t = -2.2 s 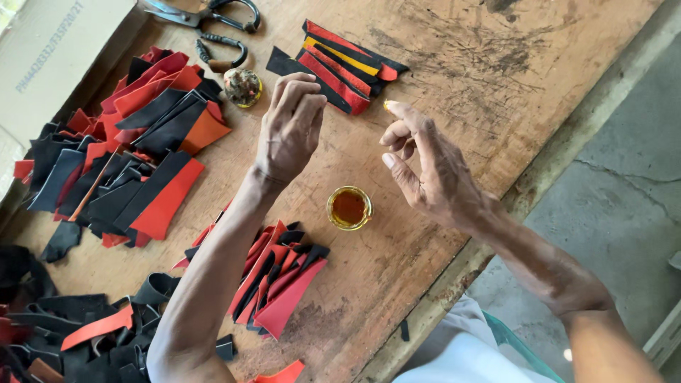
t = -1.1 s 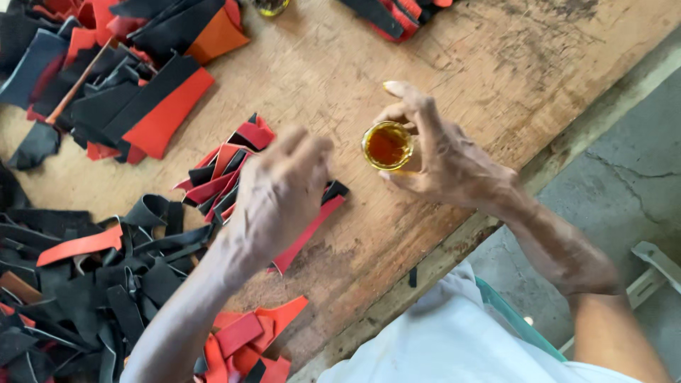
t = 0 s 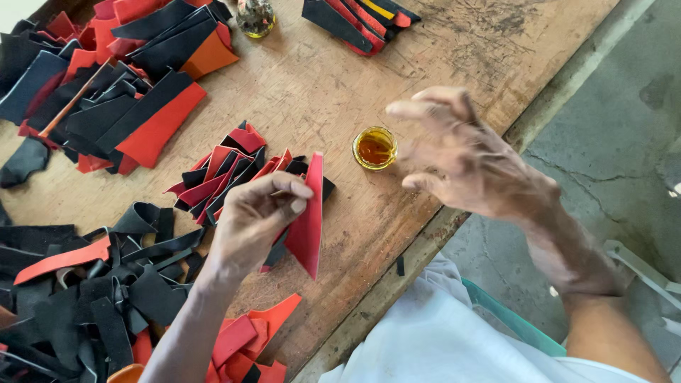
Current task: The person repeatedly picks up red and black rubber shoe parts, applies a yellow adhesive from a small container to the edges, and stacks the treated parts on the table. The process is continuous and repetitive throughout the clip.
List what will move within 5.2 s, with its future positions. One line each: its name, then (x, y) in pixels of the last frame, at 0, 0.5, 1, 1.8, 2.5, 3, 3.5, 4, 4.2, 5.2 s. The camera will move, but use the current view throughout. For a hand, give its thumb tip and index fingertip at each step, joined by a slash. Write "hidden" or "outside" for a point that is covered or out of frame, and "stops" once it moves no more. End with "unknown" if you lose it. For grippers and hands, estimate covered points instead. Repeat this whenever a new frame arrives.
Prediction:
triangular red rubber piece: (309, 221) (325, 193) (315, 162) (292, 123) (311, 157) (320, 164) (313, 87) (327, 32) (330, 18) (332, 15)
left hand: (304, 205)/(306, 194) (317, 171)/(320, 155) (301, 138)/(305, 117) (280, 103)/(278, 83) (301, 135)/(303, 113) (308, 138)/(311, 116) (309, 106)/(297, 69) (316, 65)/(331, 41) (317, 57)/(331, 32) (321, 65)/(340, 37)
right hand: (403, 186)/(403, 157) (369, 202)/(351, 119) (360, 197)/(332, 151) (352, 196)/(319, 187) (359, 162)/(325, 157) (366, 118)/(338, 84) (378, 171)/(375, 123) (364, 87)/(376, 50) (359, 68)/(372, 42) (360, 61)/(379, 20)

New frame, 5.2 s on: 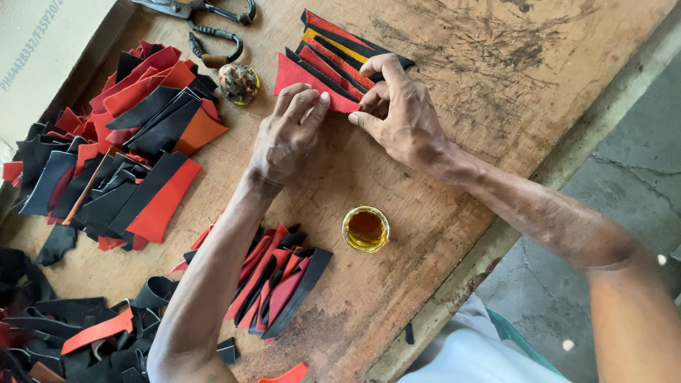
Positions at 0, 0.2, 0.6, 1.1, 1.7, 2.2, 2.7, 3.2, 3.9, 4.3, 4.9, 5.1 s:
triangular red rubber piece: (311, 85) (314, 85) (297, 101) stops
long curved black rubber strip: (300, 294) (300, 294) (300, 294) (300, 294) (323, 264) (308, 261) (303, 334) (292, 361) (258, 339) (241, 326) (241, 340) (245, 370)
left hand: (310, 121)/(326, 92) (313, 121)/(328, 94) (244, 79)/(244, 69) (320, 290)/(307, 281) (301, 302)/(307, 269) (299, 276)/(288, 265) (282, 337)/(274, 285) (270, 361)/(255, 300) (250, 356)/(211, 266) (236, 340)/(196, 250) (238, 353)/(203, 251) (242, 381)/(210, 269)
right hand: (351, 115)/(366, 72) (360, 117)/(374, 72) (373, 173)/(378, 117) (406, 287)/(379, 245) (389, 254)/(374, 233) (422, 285)/(401, 254) (339, 362)/(307, 297) (324, 379)/(289, 268) outside/(268, 348) (322, 382)/outside (317, 375)/outside (311, 289)/(260, 312)

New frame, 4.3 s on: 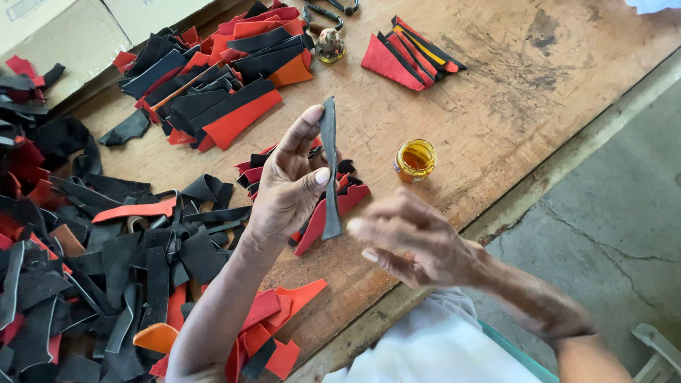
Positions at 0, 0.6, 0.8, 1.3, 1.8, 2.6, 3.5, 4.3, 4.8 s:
long curved black rubber strip: (331, 170) (331, 174) (333, 188) (346, 200) (352, 205) (379, 140) (407, 55) (398, 63) (398, 63)
left hand: (327, 175)/(317, 112) (328, 181)/(322, 113) (329, 195)/(326, 122) (336, 204)/(341, 136) (336, 209)/(344, 142) (348, 170)/(344, 129) (373, 78)/(377, 74) (366, 76)/(374, 69) (355, 206)/(364, 198)
right hand: (362, 256)/(347, 218) (356, 256)/(328, 251) (370, 188)/(346, 166) (380, 174)/(364, 143) (381, 169)/(372, 123) (403, 180)/(427, 110) (422, 118)/(405, 107) (422, 123)/(408, 96) (434, 203)/(419, 164)

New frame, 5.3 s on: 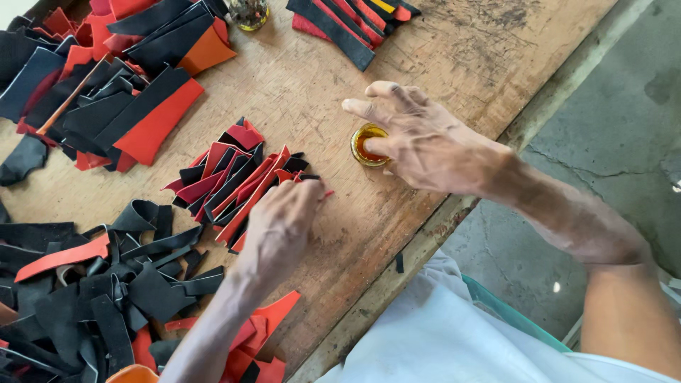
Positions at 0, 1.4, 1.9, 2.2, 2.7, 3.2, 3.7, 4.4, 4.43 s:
long crimson rubber piece: (325, 195) (290, 200) (265, 180) (256, 168) (249, 161) (275, 187) (278, 203) (269, 150) (279, 143)
left hand: (313, 207)/(317, 195) (284, 202)/(263, 124) (268, 198)/(226, 100) (262, 189)/(205, 93) (252, 174)/(199, 92) (265, 187)/(247, 109) (269, 201)/(257, 121) (276, 160)/(252, 128) (279, 161)/(267, 134)
right hand: (385, 161)/(381, 151) (325, 231)/(304, 149) (332, 255)/(299, 234) (321, 255)/(282, 229) (335, 271)/(292, 297) (340, 154)/(288, 191) (327, 130)/(286, 148) (350, 239)/(341, 219) (355, 224)/(351, 197)

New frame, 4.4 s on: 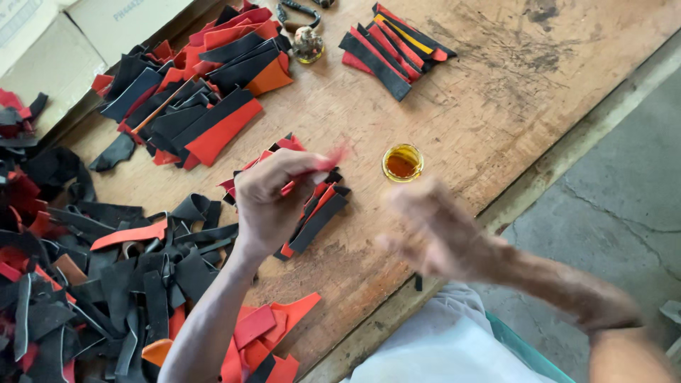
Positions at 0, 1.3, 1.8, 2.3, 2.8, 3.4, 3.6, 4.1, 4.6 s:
long crimson rubber piece: (325, 163) (371, 82) (376, 78) stops
left hand: (322, 177)/(316, 153) (353, 89)/(354, 80) (342, 84)/(354, 68) (324, 230)/(333, 215) (317, 249)/(327, 222) (307, 222)/(312, 208) (326, 219)/(326, 191) (312, 228)/(317, 191) (307, 225)/(303, 179)
right hand: (382, 244)/(381, 218) (404, 123)/(382, 107) (409, 112)/(392, 91) (426, 220)/(405, 178) (420, 206)/(403, 178) (430, 207)/(419, 178) (441, 199)/(428, 171) (355, 264)/(342, 168) (350, 278)/(324, 208)

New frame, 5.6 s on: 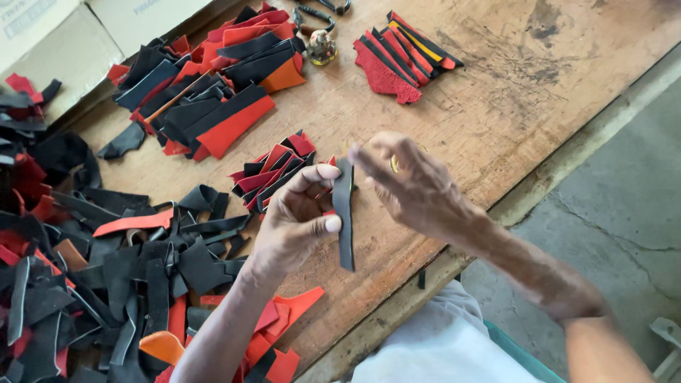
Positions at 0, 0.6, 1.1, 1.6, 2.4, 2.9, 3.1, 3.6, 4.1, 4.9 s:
short black rubber strip: (345, 214) (375, 88) (388, 70) (378, 80) stops
tapered orange-red rubber strip: (320, 234) (320, 234) (320, 234) (320, 234) (349, 218) (332, 216) (333, 205) (337, 212) (330, 192) (320, 184)
left hand: (337, 222)/(336, 173) (370, 111)/(375, 102) (382, 90)/(385, 83) (366, 103)/(386, 88) (331, 232)/(347, 214) (327, 205)/(327, 191) (327, 210)/(322, 175) (323, 218)/(323, 177) (317, 216)/(310, 161) (310, 211)/(300, 156)
right hand: (373, 187)/(355, 153) (440, 126)/(472, 76) (443, 125)/(468, 83) (448, 122)/(468, 85) (425, 207)/(424, 178) (439, 210)/(432, 178) (454, 193)/(475, 147) (355, 257)/(349, 169) (350, 261)/(331, 204) (348, 259)/(319, 246)

